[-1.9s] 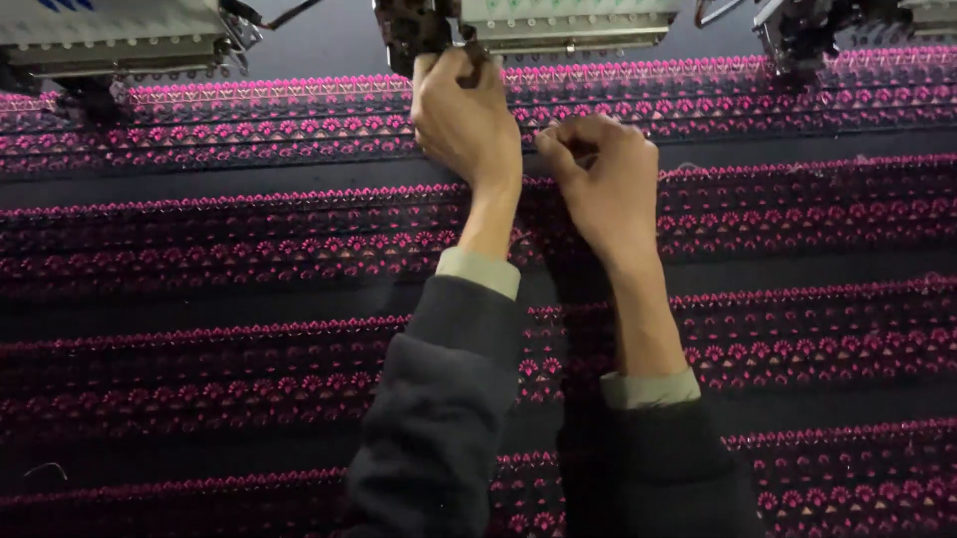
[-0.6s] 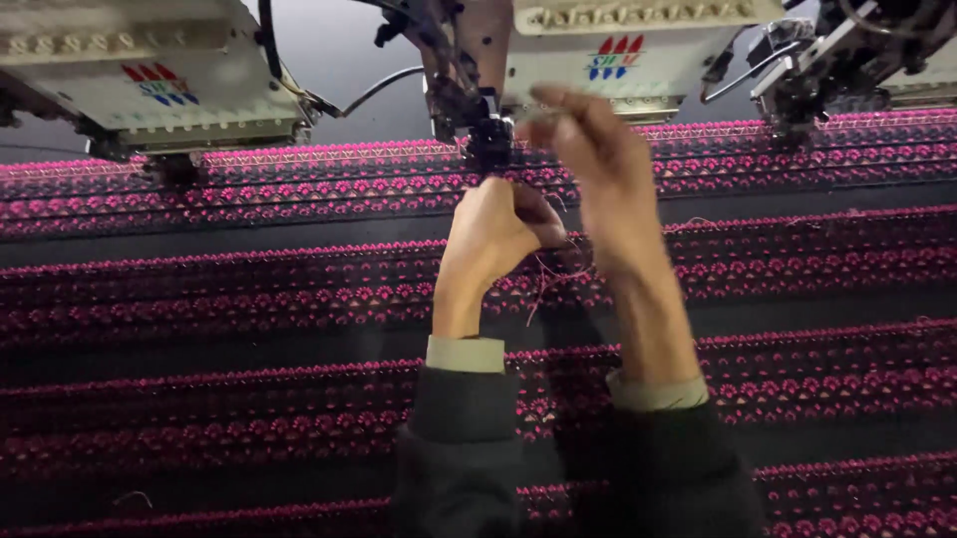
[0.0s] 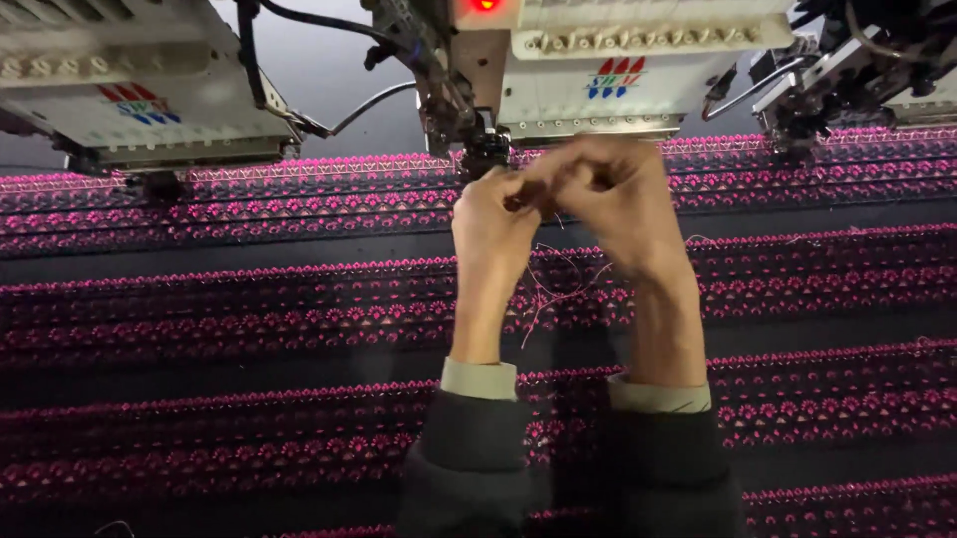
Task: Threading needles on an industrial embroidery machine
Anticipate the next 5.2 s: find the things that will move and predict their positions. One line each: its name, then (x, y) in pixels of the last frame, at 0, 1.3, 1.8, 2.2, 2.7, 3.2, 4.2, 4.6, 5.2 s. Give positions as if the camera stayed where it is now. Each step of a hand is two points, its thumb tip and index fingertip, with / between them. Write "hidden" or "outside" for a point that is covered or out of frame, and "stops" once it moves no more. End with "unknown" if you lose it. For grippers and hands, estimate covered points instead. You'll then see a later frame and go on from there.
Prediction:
fine needle thread: (531, 182) (543, 123) (533, 137) (534, 139) (539, 127) stops
left hand: (540, 206)/(536, 187) (508, 149)/(514, 154) (508, 145)/(525, 170) (501, 147)/(525, 164) (513, 153)/(520, 156) (520, 154)/(521, 153) stops
right hand: (540, 170)/(517, 168) (568, 110)/(567, 111) (550, 128)/(557, 138) (549, 128)/(559, 141) (560, 114)/(566, 120) (564, 120)/(560, 121) (567, 129)/(571, 136) (561, 126)/(559, 129) (560, 128)/(561, 138)

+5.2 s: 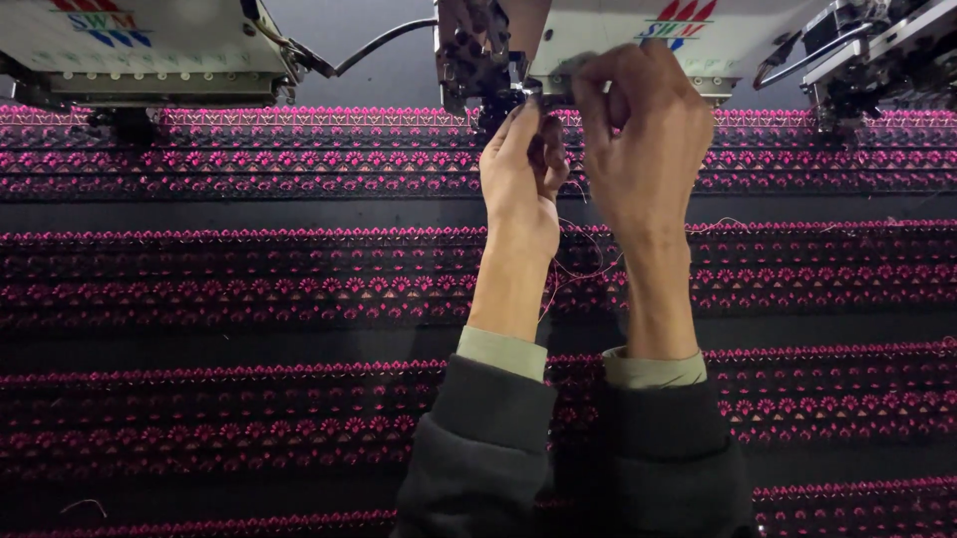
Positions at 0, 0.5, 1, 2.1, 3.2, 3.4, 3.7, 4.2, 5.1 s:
fine needle thread: (556, 81) (555, 90) (552, 165) (566, 173) (541, 148) (543, 150) (541, 147) (541, 143) (546, 155)
left hand: (535, 106)/(533, 108) (536, 102)/(545, 121) (569, 206)/(558, 220) (503, 161)/(527, 135) (518, 173)/(532, 133) (520, 177)/(535, 132) (521, 177)/(534, 141) (514, 184)/(530, 130) (519, 183)/(548, 186)
right hand: (584, 73)/(584, 85) (582, 78)/(586, 87) (542, 150)/(563, 151) (639, 165)/(655, 188) (546, 169)/(535, 129) (548, 167)/(535, 125) (546, 171)/(531, 126) (566, 175)/(535, 134) (571, 184)/(549, 153)

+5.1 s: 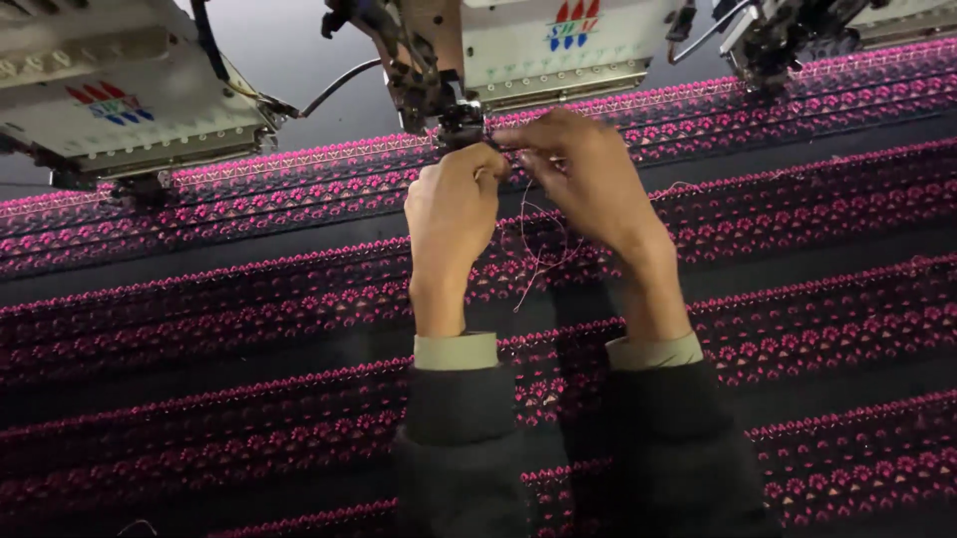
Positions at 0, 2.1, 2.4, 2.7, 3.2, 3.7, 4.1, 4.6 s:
fine needle thread: (499, 146) hidden hidden hidden (490, 110) stops
left hand: (483, 175)/(510, 174) (491, 135)/(513, 151) (473, 151)/(496, 166) (456, 159)/(481, 171) (474, 125)/(485, 103) stops

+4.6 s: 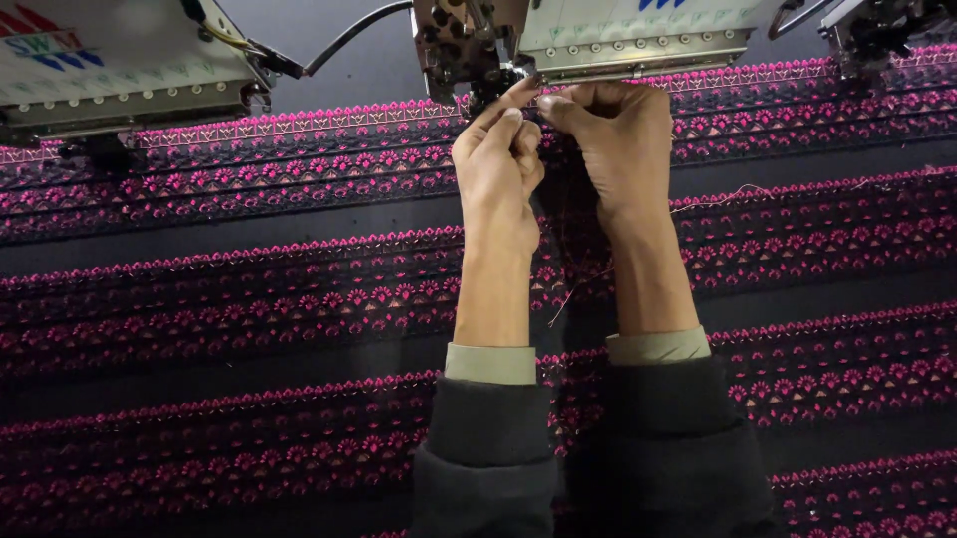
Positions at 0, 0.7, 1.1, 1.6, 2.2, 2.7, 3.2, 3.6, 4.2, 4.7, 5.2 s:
fine needle thread: (538, 99) (541, 98) (541, 99) (536, 88) (537, 90) (528, 111) (543, 114) (567, 104) (587, 72) (594, 63) (632, 145)
left hand: (515, 118)/(536, 87) (517, 115)/(534, 83) (519, 115)/(535, 85) (517, 102)/(534, 81) (526, 91)/(522, 75) (427, 137)/(413, 142) (525, 168)/(555, 152) (630, 315)/(652, 354) (565, 92)/(585, 66) (580, 38)/(574, 32) (584, 206)/(568, 164)
right hand: (542, 105)/(552, 122) (543, 101)/(564, 128) (545, 103)/(569, 122) (537, 84)/(588, 125) (543, 89)/(547, 99) (535, 111)/(574, 114) (543, 111)/(568, 120) (566, 88)/(596, 137) (642, 75)/(598, 60) (628, 154)/(637, 168) (638, 159)/(628, 137)

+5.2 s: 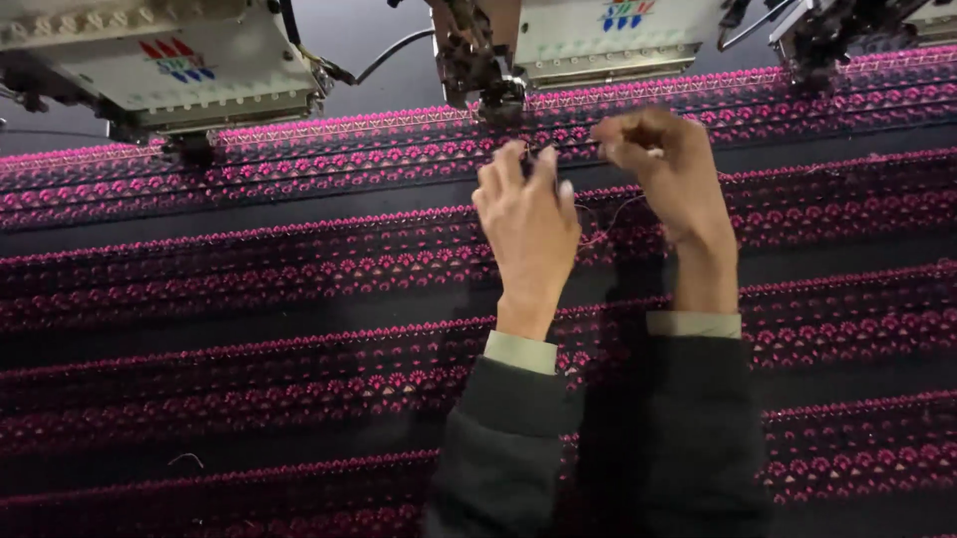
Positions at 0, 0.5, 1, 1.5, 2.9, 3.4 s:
loose pink thread: (601, 227) (603, 261) (807, 288) stops
left hand: (563, 189)/(549, 156) (569, 284)/(582, 268) (414, 243)/(419, 227) (438, 202)/(449, 195) (451, 226)/(459, 231) (476, 113)/(489, 98)
right hand: (600, 148)/(593, 131) (623, 154)/(594, 146) (510, 224)/(495, 199) (485, 212)/(478, 197) (488, 197)/(474, 175) (487, 201)/(464, 192)

